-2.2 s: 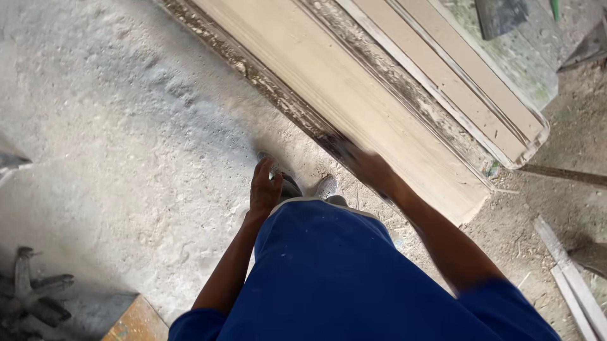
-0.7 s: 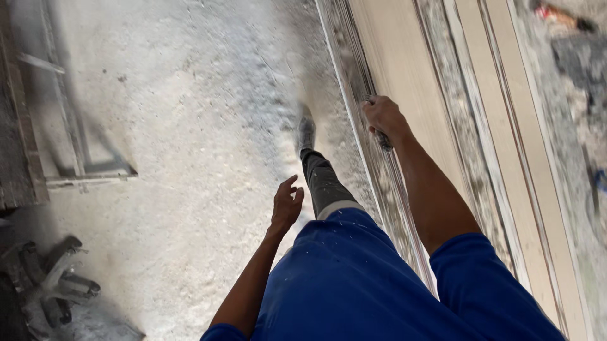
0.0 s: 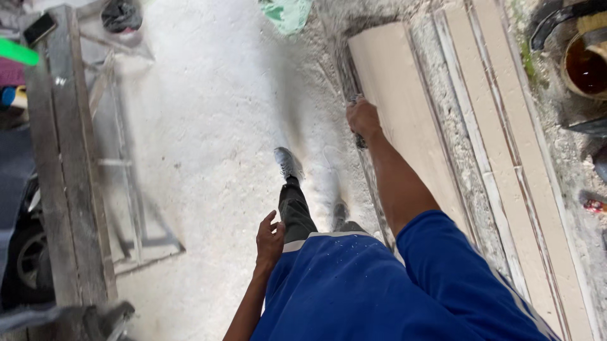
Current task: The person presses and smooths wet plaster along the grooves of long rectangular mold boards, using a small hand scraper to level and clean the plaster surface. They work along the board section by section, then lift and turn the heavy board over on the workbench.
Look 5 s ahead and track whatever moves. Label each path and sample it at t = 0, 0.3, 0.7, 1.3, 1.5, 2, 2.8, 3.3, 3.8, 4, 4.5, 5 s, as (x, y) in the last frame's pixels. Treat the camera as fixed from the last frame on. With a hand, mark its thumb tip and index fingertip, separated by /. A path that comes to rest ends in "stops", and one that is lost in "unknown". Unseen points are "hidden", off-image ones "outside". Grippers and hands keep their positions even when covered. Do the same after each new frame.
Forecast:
small hand scraper: (358, 116) (341, 76) (380, 201) (429, 172) (424, 174) (408, 108) (411, 122) (418, 93) (425, 186) (427, 211) (355, 115) (384, 111)
left hand: (281, 221)/(273, 210) (270, 167)/(266, 155) (260, 124)/(258, 113) (373, 110)/(369, 68) (378, 118)/(369, 67) (377, 121)/(368, 70) (385, 121)/(375, 69) (383, 119)/(372, 69) (381, 131)/(396, 107) (390, 117)/(408, 100) (345, 35)/(355, 28) (356, 54)/(381, 40)
right hand: (346, 96)/(353, 104) (331, 50)/(342, 51) (373, 194)/(386, 185) (428, 173)/(431, 171) (421, 173)/(420, 171) (398, 88)/(397, 89) (412, 108)/(408, 120) (418, 81)/(411, 92) (425, 191)/(426, 190) (425, 214)/(426, 214) (385, 97)/(385, 96) (403, 125)/(395, 125)

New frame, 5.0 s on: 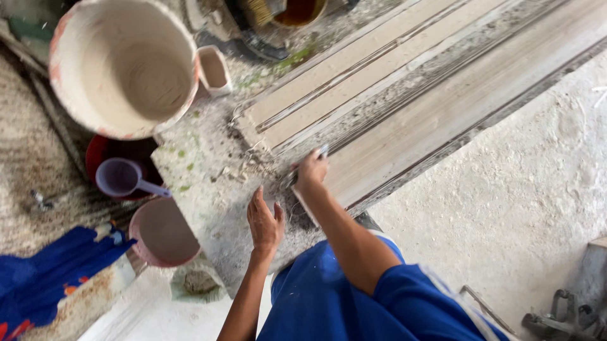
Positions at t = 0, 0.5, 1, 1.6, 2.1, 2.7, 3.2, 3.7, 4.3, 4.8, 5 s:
small hand scraper: (313, 159) (355, 130) (462, 62) (378, 119) (529, 22) (431, 91) (521, 24) (477, 53) outside (539, 16) (515, 34)
left hand: (277, 204)/(260, 186) (327, 209)/(301, 178) (326, 214)/(294, 184) (336, 188)/(306, 164) (417, 129)/(400, 102) (408, 126)/(393, 106) (410, 123)/(398, 105) (423, 108)/(416, 91) (530, 45)/(521, 26) (513, 54)/(500, 39) (514, 54)/(504, 36)
right hand: (325, 140)/(321, 145) (362, 113)/(359, 117) (484, 32)/(457, 41) (393, 90)/(391, 92) outside (452, 61)/(442, 67) outside/(521, 8) (478, 57)/(483, 46) outside (561, 1)/(547, 7) (545, 5)/(523, 17)

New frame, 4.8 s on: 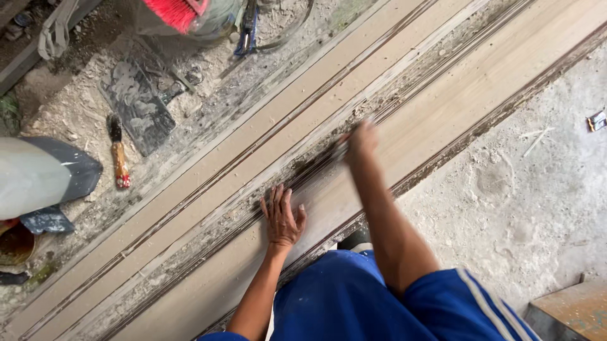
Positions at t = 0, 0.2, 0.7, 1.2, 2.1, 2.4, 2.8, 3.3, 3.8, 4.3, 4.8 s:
small hand scraper: (345, 144) (303, 181) (370, 123) (416, 87) (328, 154) (447, 56) (329, 156) (518, 13) outside outside outside
left hand: (299, 206)/(287, 189) (300, 206)/(287, 188) (304, 203)/(294, 187) (294, 206)/(282, 192) (301, 191)/(283, 178) (308, 187)/(290, 176) (307, 185)/(290, 173) (377, 140)/(360, 125) (435, 100)/(413, 84) (434, 100)/(413, 84) (470, 66)/(447, 52)
right hand: (363, 128)/(353, 132) (328, 150)/(316, 156) (384, 94)/(374, 103) (431, 57)/(423, 66) (347, 120)/(360, 118) (457, 25)/(451, 31) (348, 121)/(348, 125) outside outside outside outside

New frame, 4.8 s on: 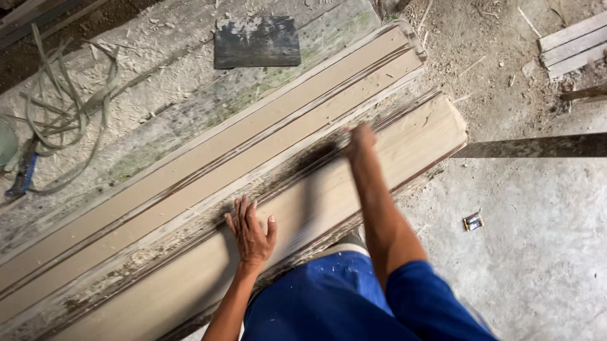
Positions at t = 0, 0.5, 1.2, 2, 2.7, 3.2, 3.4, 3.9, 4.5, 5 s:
small hand scraper: (347, 144) (360, 135) (347, 150) (424, 92) (321, 144) (323, 142) (239, 195) (206, 205) (194, 217) (33, 311)
left hand: (272, 218)/(254, 201) (286, 201)/(263, 190) (279, 198)/(261, 192) (230, 225)/(198, 256) (257, 223)/(208, 252) (269, 211)/(220, 238) (273, 202)/(223, 229) (169, 269)/(141, 282) (159, 270)/(117, 297) (137, 315)/(139, 288)
right hand: (365, 115)/(367, 113) (382, 112)/(382, 107) (358, 152)/(340, 144) (431, 99)/(421, 98) (316, 157)/(309, 154) (316, 152)/(321, 142) (221, 211)/(227, 199) (191, 220)/(197, 206) (175, 233)/(188, 216) (4, 337)/(32, 320)

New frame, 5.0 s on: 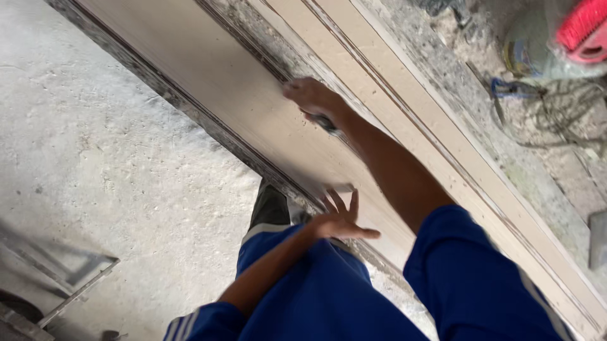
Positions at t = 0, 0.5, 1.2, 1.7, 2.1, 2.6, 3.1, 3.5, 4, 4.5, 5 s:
small hand scraper: (309, 106) (434, 228) outside (350, 152) outside (193, 5) outside outside outside outside outside
left hand: (376, 241)/(352, 196) (227, 94)/(217, 84) (173, 24)/outside (179, 45)/outside (189, 52)/outside outside outside outside outside outside outside
right hand: (284, 91)/(289, 98) (427, 224)/(426, 216) outside (343, 153)/(351, 151) outside (198, 20)/(220, 28) outside outside outside outside outside

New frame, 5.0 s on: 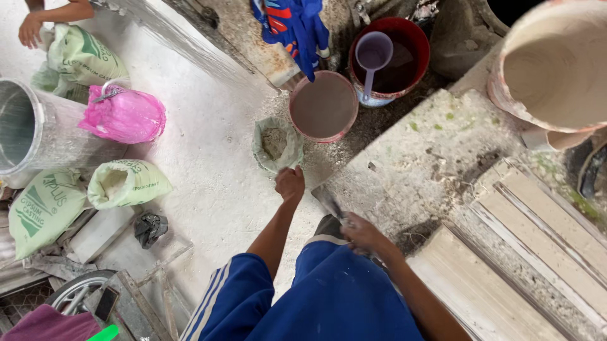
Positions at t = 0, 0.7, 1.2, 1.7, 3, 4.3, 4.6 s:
small hand scraper: (334, 207) outside outside stops
long wide plaster mold board: (493, 296) (493, 296) (493, 296) outside outside outside outside
left hand: (299, 162)/(295, 170) (458, 307)/(451, 264) (445, 300)/(442, 262) (396, 244)/(387, 220) (450, 304)/(488, 313) (445, 280)/(459, 264) (461, 280)/(471, 263)
right hand: (343, 228)/(343, 216) outside outside outside outside outside outside

